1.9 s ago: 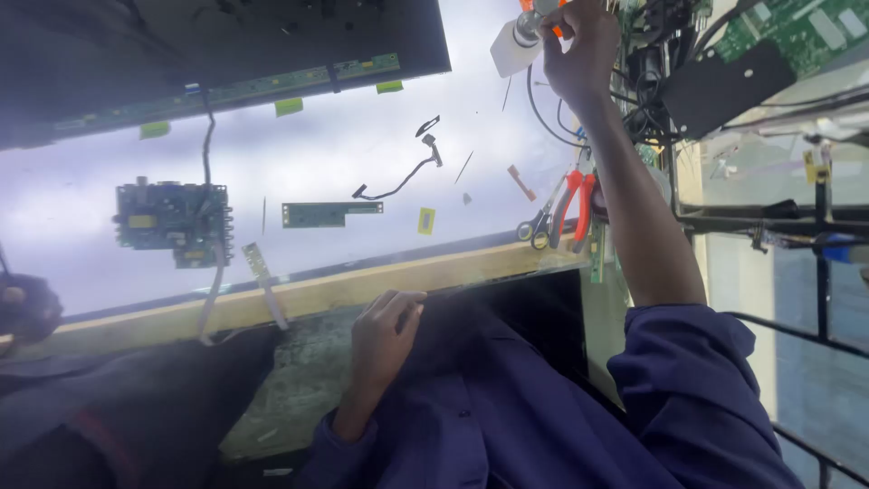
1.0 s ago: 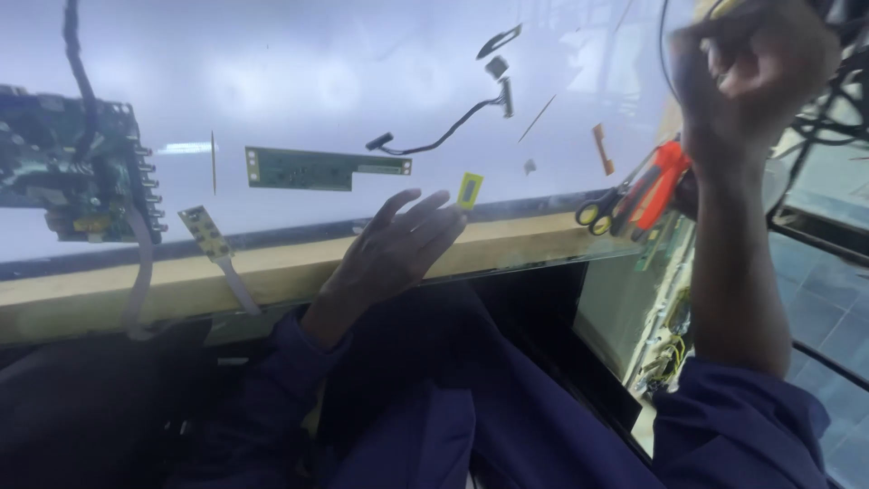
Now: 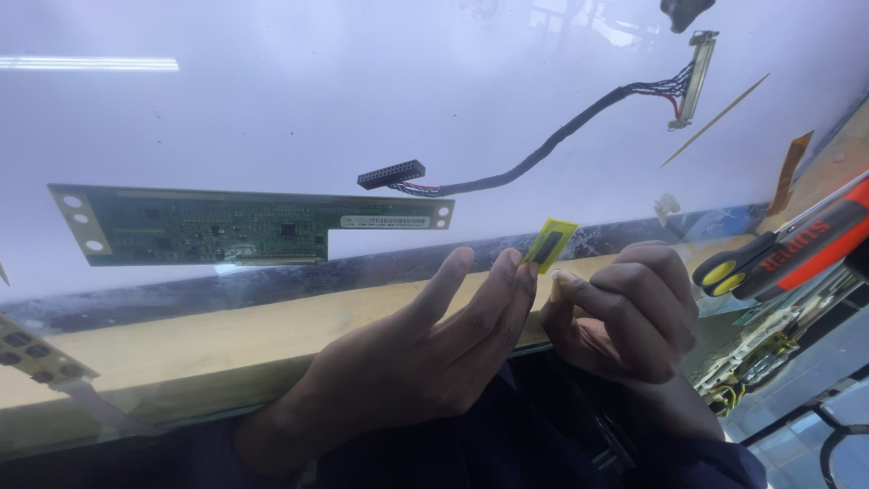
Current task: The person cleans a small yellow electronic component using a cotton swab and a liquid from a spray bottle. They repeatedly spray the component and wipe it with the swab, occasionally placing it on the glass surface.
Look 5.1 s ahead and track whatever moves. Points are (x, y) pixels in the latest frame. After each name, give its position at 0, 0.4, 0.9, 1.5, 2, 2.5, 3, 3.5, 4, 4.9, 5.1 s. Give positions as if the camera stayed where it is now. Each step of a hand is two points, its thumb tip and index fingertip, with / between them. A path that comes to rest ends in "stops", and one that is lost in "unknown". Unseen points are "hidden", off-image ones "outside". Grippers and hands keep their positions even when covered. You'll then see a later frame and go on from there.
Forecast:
small white cotton swab: (557, 276) (551, 269) (555, 265) (579, 264) (568, 263) (576, 265) (573, 266) (580, 257) (592, 256) (579, 245) (578, 242)
left hand: (501, 334)/(529, 275) (503, 328)/(532, 271) (513, 305)/(540, 265) (529, 308)/(553, 266) (526, 296)/(547, 260) (526, 297)/(549, 261) (528, 291)/(549, 260) (526, 294)/(549, 260) (526, 294)/(552, 260) stops
right hand: (559, 272)/(564, 282) (543, 271)/(551, 271) (542, 271)/(551, 268) (586, 261)/(577, 275) (565, 263)/(568, 270) (578, 262)/(578, 270) (575, 264)/(574, 271) (583, 254)/(586, 263) (595, 251)/(599, 267) (583, 246)/(587, 262) (578, 240)/(581, 254)

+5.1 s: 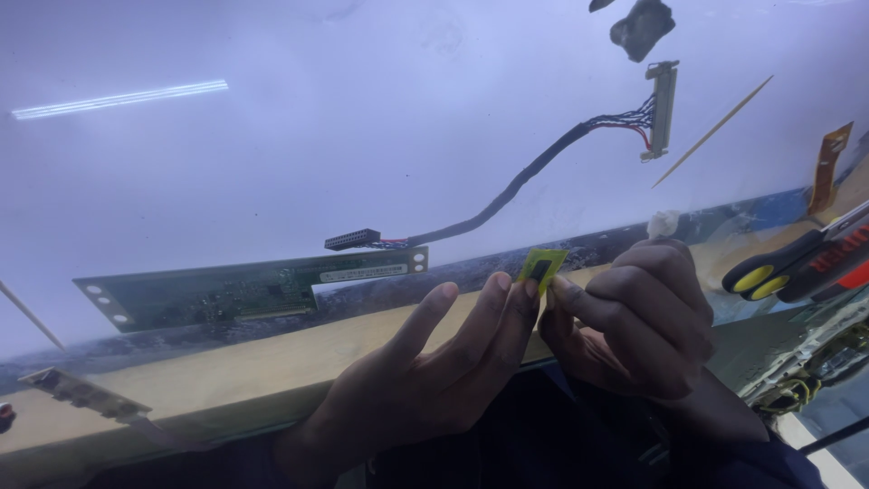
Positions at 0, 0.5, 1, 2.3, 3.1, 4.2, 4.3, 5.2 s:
small yellow film chip component: (540, 270) (544, 270) (544, 270) (546, 268) (547, 269) (555, 290) (550, 298) (547, 307)
small white cotton swab: (554, 278) (559, 276) (561, 274) (580, 261) (583, 261) outside hidden hidden
left hand: (505, 329)/(532, 290) (508, 328)/(535, 288) (511, 333)/(540, 289) (512, 334)/(539, 287) (511, 330)/(539, 286) (498, 369)/(546, 318) (496, 374)/(542, 324) (486, 385)/(539, 332)
right hand: (551, 278)/(559, 288) (553, 283)/(562, 286) (560, 276)/(568, 285) (589, 258)/(592, 278) (585, 260)/(592, 272) outside unknown

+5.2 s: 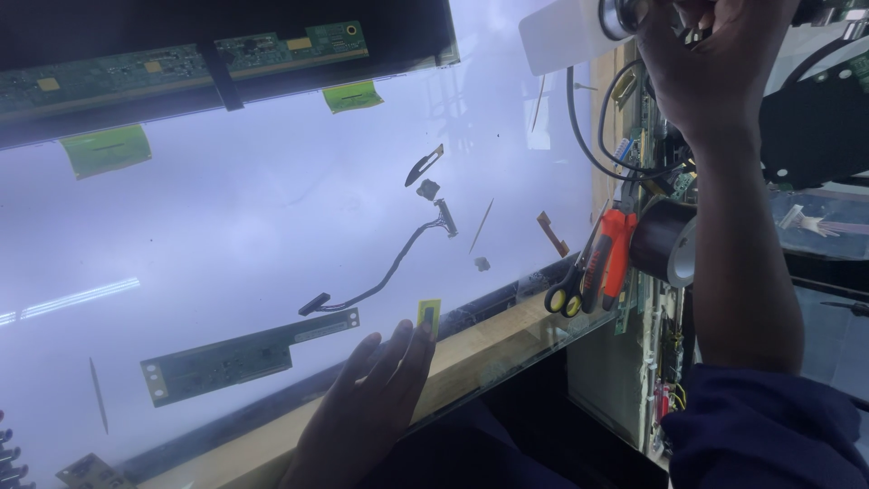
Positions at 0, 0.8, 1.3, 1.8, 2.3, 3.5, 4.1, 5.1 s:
small yellow film chip component: (429, 318) (418, 305) (422, 302) (425, 302) stops
small white cotton swab: hidden (433, 326) (434, 318) (436, 317) (439, 316) (442, 316) (443, 315) (445, 311)
left hand: (408, 376)/(429, 334) (404, 355)/(417, 319) (409, 352)/(419, 317) (412, 346)/(420, 318) (412, 346)/(420, 317) (416, 344)/(428, 314) stops
right hand: outside (432, 324)/(444, 328) (433, 317)/(440, 324) (434, 318)/(442, 324) (438, 315)/(445, 323) (443, 314)/(449, 320) stops

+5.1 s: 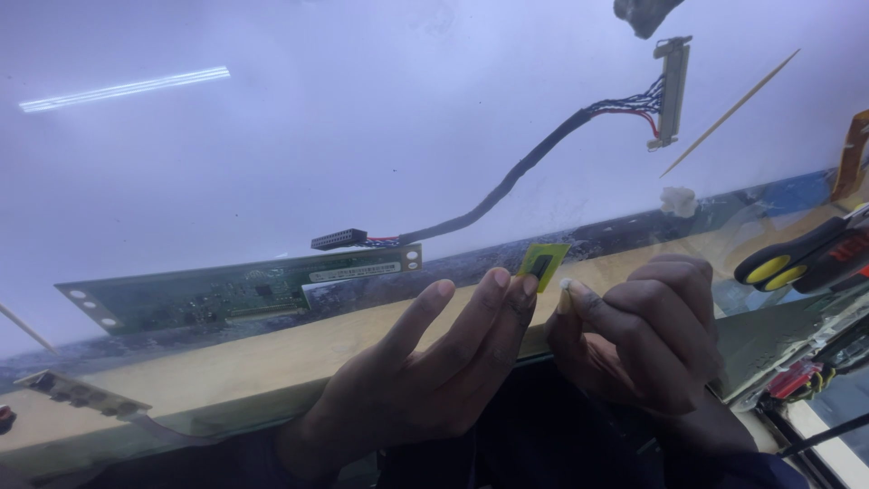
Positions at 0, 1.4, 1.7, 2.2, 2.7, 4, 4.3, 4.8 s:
small yellow film chip component: (542, 265) (543, 265) (545, 266) (542, 273) (576, 362) outside outside outside
small white cotton swab: (566, 284) (566, 270) (587, 269) (592, 266) (673, 382) hidden hidden hidden
black cable with connectors: (519, 170) (519, 170) (519, 170) (519, 170) (519, 170) (470, 211) (419, 168) (419, 168)
left hand: (504, 335)/(531, 286) (506, 322)/(533, 284) (506, 325)/(536, 287) (508, 347)/(533, 297) (574, 387)/(509, 395) outside outside outside
right hand: (567, 281)/(572, 297) (559, 273)/(571, 286) (595, 268)/(597, 287) (603, 265)/(604, 280) (683, 377)/(678, 397) (532, 454)/outside outside outside

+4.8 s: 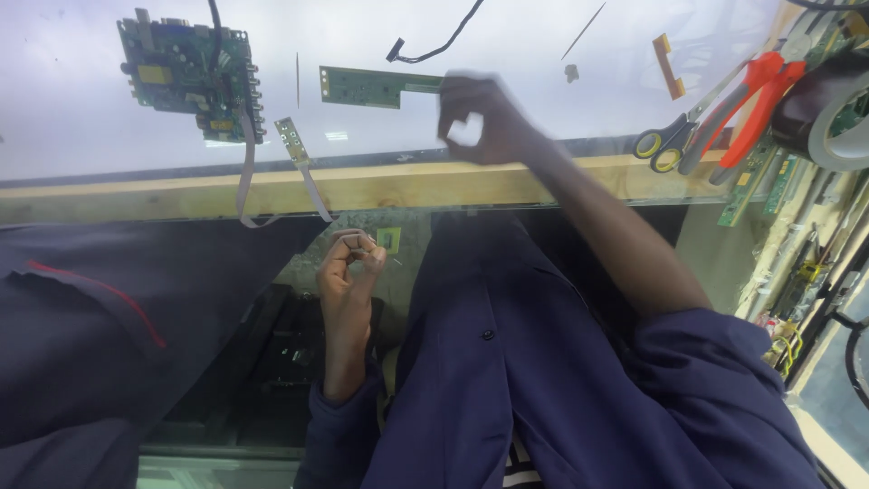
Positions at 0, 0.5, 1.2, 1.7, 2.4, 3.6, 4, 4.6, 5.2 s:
small yellow film chip component: (388, 240) (395, 196) (511, 97) (514, 81) (502, 89) (491, 75) (496, 77) stops
small white cotton swab: hidden (447, 206) (566, 162) (644, 98) hidden (509, 104) stops
left hand: (381, 250)/(375, 257) (389, 201)/(380, 214) (500, 107)/(488, 110) (474, 103)/(512, 91) (465, 115)/(499, 97) (471, 100)/(486, 85) (478, 95)/(493, 85) stops
right hand: (443, 131)/(445, 140) (445, 206)/(454, 208) (561, 161)/(571, 165) (651, 85)/(662, 109) outside (510, 100)/(519, 110) (501, 104)/(509, 114) stops

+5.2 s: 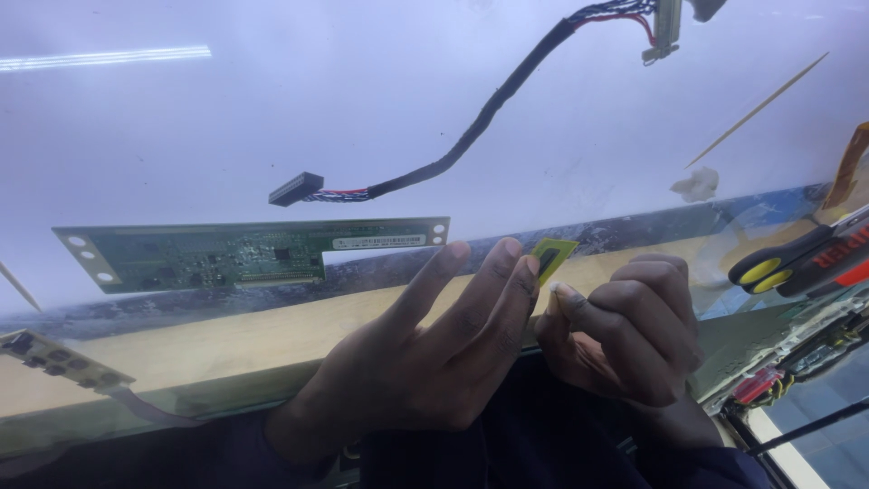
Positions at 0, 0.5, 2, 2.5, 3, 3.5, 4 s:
small yellow film chip component: (549, 258) (554, 255) (563, 252) (567, 251) (573, 256) (571, 253) (572, 248)
small white cotton swab: (555, 287) (562, 280) (581, 268) (593, 260) (610, 273) (584, 258) (588, 251)
left hand: (514, 320)/(536, 269) (519, 313)/(539, 267) (533, 321)/(540, 284) (534, 316)/(541, 282) (540, 324)/(562, 289) (534, 307)/(568, 261) (535, 305)/(572, 256)
right hand: (549, 286)/(557, 296) (557, 280)/(564, 288) (581, 271)/(584, 287) (594, 257)/(597, 284) (614, 267)/(623, 293) (590, 248)/(594, 275) (590, 247)/(598, 272)

